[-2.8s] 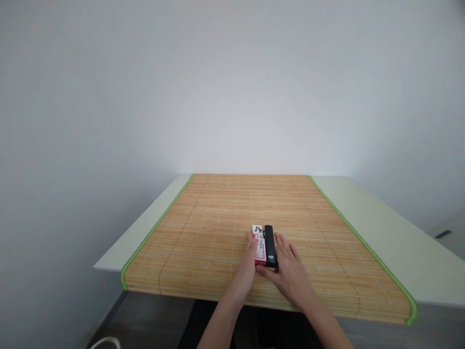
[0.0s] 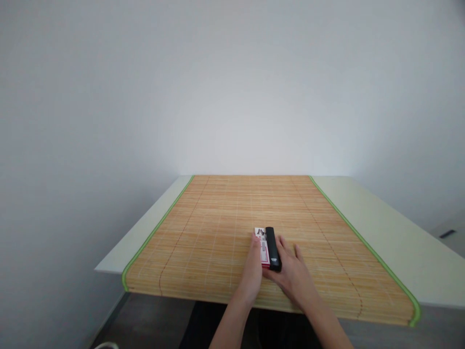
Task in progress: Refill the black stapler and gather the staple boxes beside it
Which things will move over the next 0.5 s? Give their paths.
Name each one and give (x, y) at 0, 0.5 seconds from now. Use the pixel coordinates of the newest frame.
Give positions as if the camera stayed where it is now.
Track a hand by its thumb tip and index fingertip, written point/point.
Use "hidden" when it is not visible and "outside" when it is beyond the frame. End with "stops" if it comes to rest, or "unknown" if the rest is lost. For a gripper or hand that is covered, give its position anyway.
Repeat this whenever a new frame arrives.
black stapler: (272, 248) (321, 243)
red and white staple boxes: (262, 247) (310, 242)
left hand: (260, 236)/(263, 230) (310, 229)/(308, 225)
right hand: (264, 269)/(271, 238) (315, 264)/(314, 240)

